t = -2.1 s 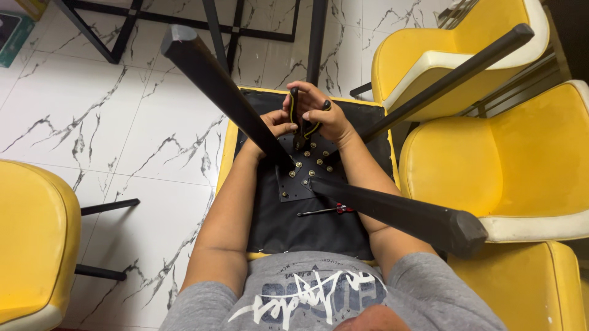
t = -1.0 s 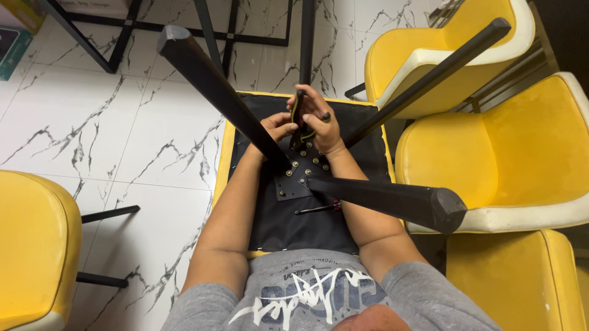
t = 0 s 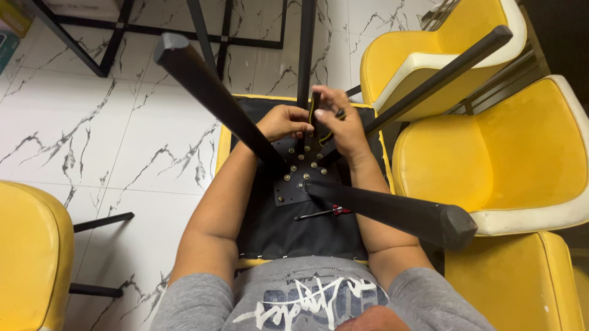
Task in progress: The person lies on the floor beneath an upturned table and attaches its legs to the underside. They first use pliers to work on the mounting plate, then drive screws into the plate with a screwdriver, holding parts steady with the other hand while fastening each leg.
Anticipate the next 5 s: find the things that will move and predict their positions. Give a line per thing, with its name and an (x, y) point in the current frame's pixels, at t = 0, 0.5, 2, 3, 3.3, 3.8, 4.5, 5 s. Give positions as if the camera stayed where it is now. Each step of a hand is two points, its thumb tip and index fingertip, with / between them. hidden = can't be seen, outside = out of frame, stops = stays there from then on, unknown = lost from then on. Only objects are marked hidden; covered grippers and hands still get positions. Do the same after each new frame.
black and yellow pliers: (319, 127) (322, 123) (312, 118) (318, 112) stops
left hand: (310, 128)/(314, 124) (309, 118)/(318, 108) (293, 124)/(301, 116) (300, 129)/(309, 126) (293, 132)/(302, 129) stops
right hand: (317, 115)/(315, 87) (325, 110)/(323, 105) (314, 106)/(310, 95) (314, 107)/(314, 94) (314, 113)/(304, 82) (312, 106)/(312, 82) (313, 107)/(311, 84) (313, 113)/(310, 88)

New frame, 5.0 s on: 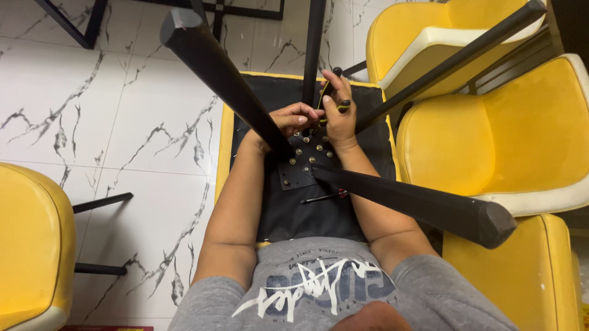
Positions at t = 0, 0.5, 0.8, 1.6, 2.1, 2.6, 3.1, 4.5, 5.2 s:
black and yellow pliers: (329, 102) (327, 98) (329, 100) (334, 100) (341, 102) (339, 110) (337, 112) (338, 115) (339, 117)
left hand: (305, 119)/(313, 115) (306, 121)/(314, 116) (306, 119)/(315, 113) (305, 123)/(316, 118) (300, 125)/(313, 119) (284, 107)/(300, 116) (271, 98)/(290, 123) (281, 108)/(284, 132) (280, 110)/(284, 132)
right hand: (326, 101)/(324, 75) (323, 99)/(320, 65) (323, 98)/(323, 74) (327, 94)/(330, 70) (335, 101)/(336, 65) (335, 109)/(330, 75) (336, 112)/(332, 78) (343, 103)/(346, 75) (343, 110)/(346, 80)

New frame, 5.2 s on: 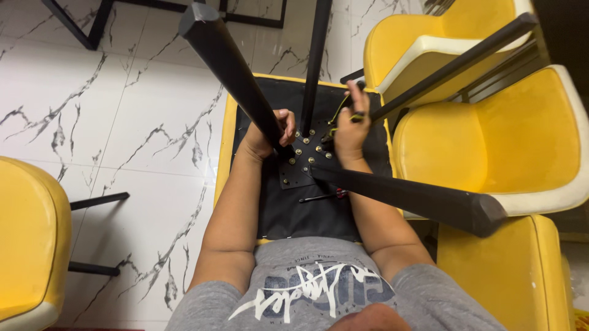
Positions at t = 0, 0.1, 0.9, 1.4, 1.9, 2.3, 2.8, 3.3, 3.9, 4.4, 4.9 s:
black and yellow pliers: (341, 119) (340, 114) (338, 118) (339, 120) (337, 111) (342, 119) (348, 115) (348, 123) (449, 133) (444, 176) (449, 163)
left hand: (284, 110)/(287, 133) (285, 110)/(287, 132) (285, 112)/(287, 134) (284, 112)/(286, 133) (284, 112)/(286, 133) (283, 110)/(285, 132) (280, 111)/(283, 132) (280, 108)/(283, 128) (278, 108)/(284, 126) (274, 109)/(280, 126) (269, 110)/(279, 124)
right hand: (346, 112)/(348, 83) (333, 111)/(335, 85) (334, 111)/(330, 80) (341, 111)/(336, 88) (334, 108)/(320, 80) (345, 108)/(345, 85) (334, 103)/(327, 89) (339, 105)/(338, 94) (428, 119)/(424, 115) (406, 160)/(408, 156) (387, 172)/(382, 157)

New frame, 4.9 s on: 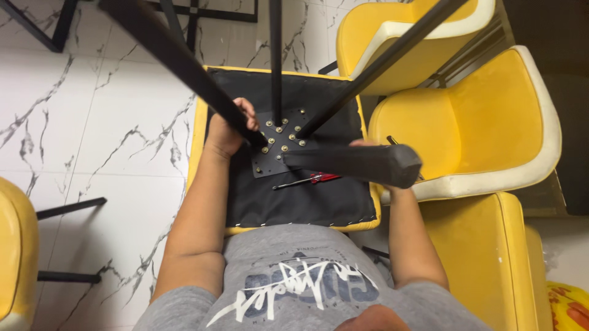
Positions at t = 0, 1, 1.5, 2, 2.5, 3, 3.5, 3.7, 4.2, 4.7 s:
red-handled screwdriver: (308, 180) (297, 78) (274, 77) (267, 81) (265, 81) (264, 81) (267, 80) (262, 77) (260, 86) (264, 89)
left hand: (238, 99)/(249, 113) (248, 117)/(248, 115) (251, 120)/(249, 116) (251, 119)/(250, 113) (252, 118)/(250, 113) (252, 118)/(250, 113) (252, 119)/(249, 114) (252, 118)/(250, 114) (253, 113)/(253, 106) (258, 109)/(252, 108)
right hand: (362, 159)/(357, 145) (308, 81)/(313, 59) (277, 79)/(272, 56) (268, 82)/(259, 60) (262, 86)/(251, 62) (262, 85)/(252, 61) (265, 84)/(253, 59) (252, 89)/(245, 64) (253, 88)/(233, 75) (254, 82)/(257, 69)

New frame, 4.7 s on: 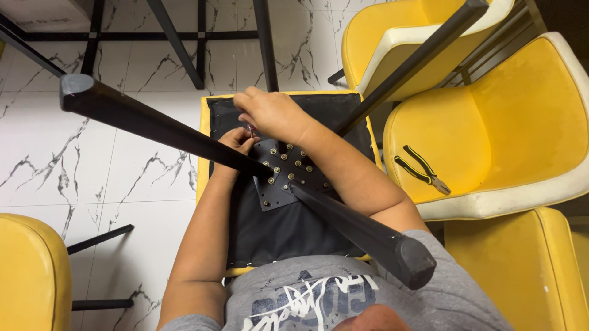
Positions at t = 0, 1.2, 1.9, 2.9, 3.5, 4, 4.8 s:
left hand: (257, 139)/(250, 138) (254, 137)/(253, 130) (253, 135)/(253, 129) (252, 130)/(249, 126) (254, 132)/(250, 130) stops

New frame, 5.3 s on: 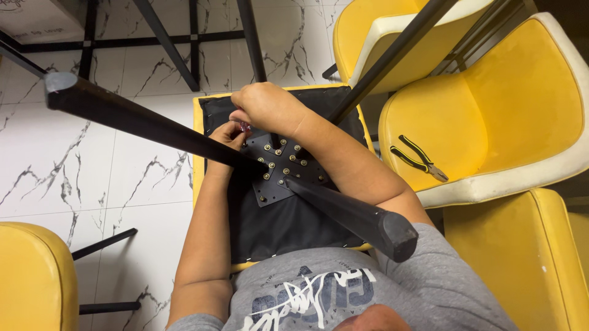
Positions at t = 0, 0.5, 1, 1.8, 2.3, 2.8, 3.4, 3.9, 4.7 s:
right hand: (234, 115)/(245, 107) (237, 119)/(246, 109) (240, 118)/(249, 110) (240, 117)/(243, 113) (244, 113)/(245, 106) (242, 117)/(242, 110) stops

